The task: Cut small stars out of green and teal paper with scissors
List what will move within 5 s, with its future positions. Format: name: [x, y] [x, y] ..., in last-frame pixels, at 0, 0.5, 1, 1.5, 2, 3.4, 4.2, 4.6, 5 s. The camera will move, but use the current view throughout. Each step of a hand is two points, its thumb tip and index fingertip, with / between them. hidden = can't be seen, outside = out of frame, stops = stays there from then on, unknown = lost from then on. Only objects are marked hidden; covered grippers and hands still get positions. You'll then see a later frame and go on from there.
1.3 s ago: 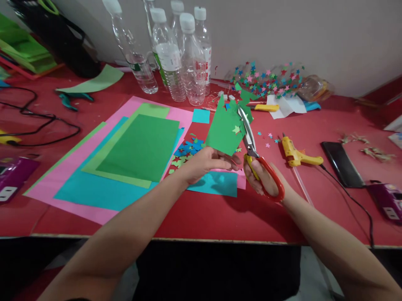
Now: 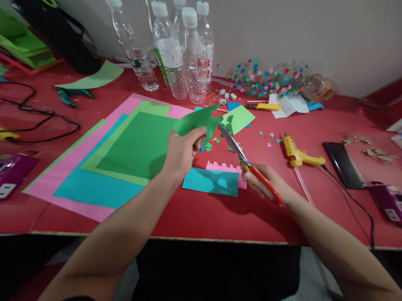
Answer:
dark green paper piece with star cutout: [197, 122] [196, 121] [194, 123] [191, 125] [190, 119] [192, 119] [190, 119] [201, 116] [203, 130]
right hand: [240, 175]/[253, 182] [240, 175]/[254, 181] [246, 170]/[253, 183] [242, 174]/[249, 187] [243, 176]/[244, 188] [239, 177]/[249, 187] [238, 177]/[251, 186] [249, 167]/[253, 179] [252, 170]/[254, 182]

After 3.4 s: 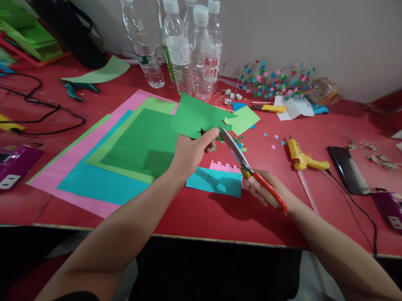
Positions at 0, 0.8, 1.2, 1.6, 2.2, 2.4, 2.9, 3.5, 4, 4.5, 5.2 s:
scissors with red and yellow handles: [246, 168] [247, 168] [253, 161] [254, 163] [248, 164] [246, 166] [248, 164] [253, 158] [246, 169] stops
dark green paper piece with star cutout: [199, 118] [198, 118] [209, 115] [210, 129] [212, 130] [214, 130] [214, 131] [221, 119] [198, 122] [188, 107] [205, 108]
left hand: [217, 129]/[211, 144] [216, 130]/[211, 144] [210, 120]/[205, 116] [216, 125]/[212, 124] [222, 134]/[212, 122] [224, 133]/[214, 124] [225, 135]/[218, 131] [247, 153]/[238, 138] [219, 128]/[218, 137] [211, 122]/[211, 132] [219, 130]/[216, 136]
right hand: [245, 178]/[253, 189] [243, 178]/[256, 187] [254, 168]/[257, 181] [258, 171]/[258, 183] [245, 172]/[246, 188] [243, 172]/[244, 188] [247, 170]/[248, 187] [250, 163]/[248, 181] [238, 177]/[250, 187] [243, 181]/[252, 189] [242, 182]/[252, 186]

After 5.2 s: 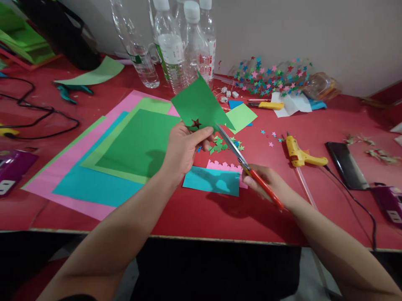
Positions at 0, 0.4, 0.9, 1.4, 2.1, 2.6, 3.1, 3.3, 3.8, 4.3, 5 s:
dark green paper piece with star cutout: [199, 107] [202, 108] [203, 109] [208, 104] [210, 103] [211, 104] [211, 105] [210, 105] [204, 104] [196, 114] [198, 115]
left hand: [213, 128]/[211, 134] [214, 131]/[211, 139] [214, 132]/[211, 139] [216, 129]/[212, 136] [213, 130]/[210, 134] [213, 129]/[209, 135] [214, 131]/[210, 137] [215, 131]/[210, 137] [212, 129]/[208, 134] [215, 130]/[214, 143] [217, 132]/[215, 143]

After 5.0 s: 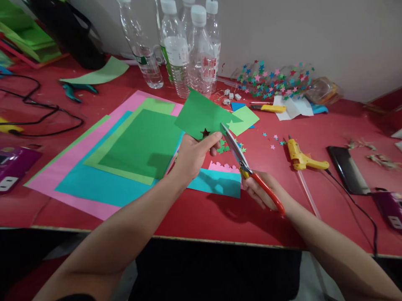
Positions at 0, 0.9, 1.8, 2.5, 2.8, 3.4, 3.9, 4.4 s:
dark green paper piece with star cutout: [202, 117] [226, 100] [239, 115] [242, 117] [241, 117] [242, 117] [241, 118] [234, 108]
left hand: [220, 134]/[218, 145] [214, 128]/[211, 131] [214, 131]/[213, 132] stops
right hand: [243, 177]/[250, 190] [239, 180]/[251, 188] [244, 185]/[258, 190] [243, 183]/[256, 189] stops

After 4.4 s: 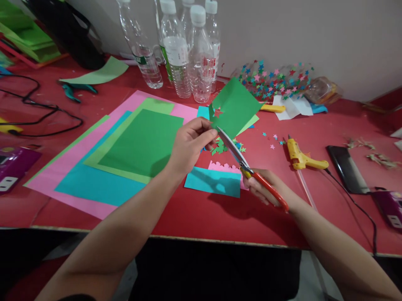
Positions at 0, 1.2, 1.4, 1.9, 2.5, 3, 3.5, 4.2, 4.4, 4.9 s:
dark green paper piece with star cutout: [234, 108] [222, 109] [219, 109] [222, 110] [218, 111] [222, 111] [226, 114] [239, 118] [240, 132] [234, 135]
left hand: [216, 132]/[213, 135] [219, 133]/[213, 140] [219, 133]/[214, 139] [220, 134]/[217, 139] [216, 131]/[213, 134] [211, 133]/[211, 135] [209, 138]/[212, 132] [221, 133]/[213, 137] [217, 129]/[213, 129] [210, 127]/[209, 129]
right hand: [245, 180]/[254, 189] [237, 179]/[243, 192] [236, 178]/[243, 192] [238, 178]/[246, 190] [243, 176]/[247, 189] [245, 182]/[249, 191] [247, 184]/[248, 194] [240, 179]/[250, 190] [240, 180]/[248, 190] [243, 183]/[254, 191]

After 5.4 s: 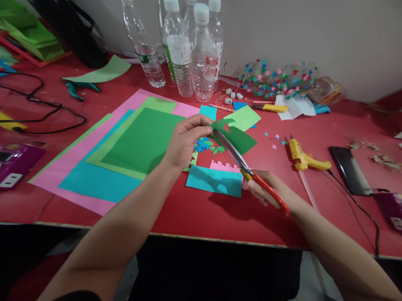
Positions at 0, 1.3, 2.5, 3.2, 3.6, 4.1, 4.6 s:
dark green paper piece with star cutout: [235, 140] [235, 145] [232, 146] [232, 146] [242, 135] [243, 124] [241, 124]
left hand: [211, 129]/[210, 132] [214, 133]/[212, 136] [215, 131]/[213, 135] [214, 131]/[213, 136] [216, 131]/[215, 133] [219, 132]/[218, 136] [220, 134]/[218, 137]
right hand: [245, 183]/[249, 191] [244, 183]/[257, 190] [242, 183]/[256, 189] [244, 182]/[258, 189] [247, 180]/[253, 189] stops

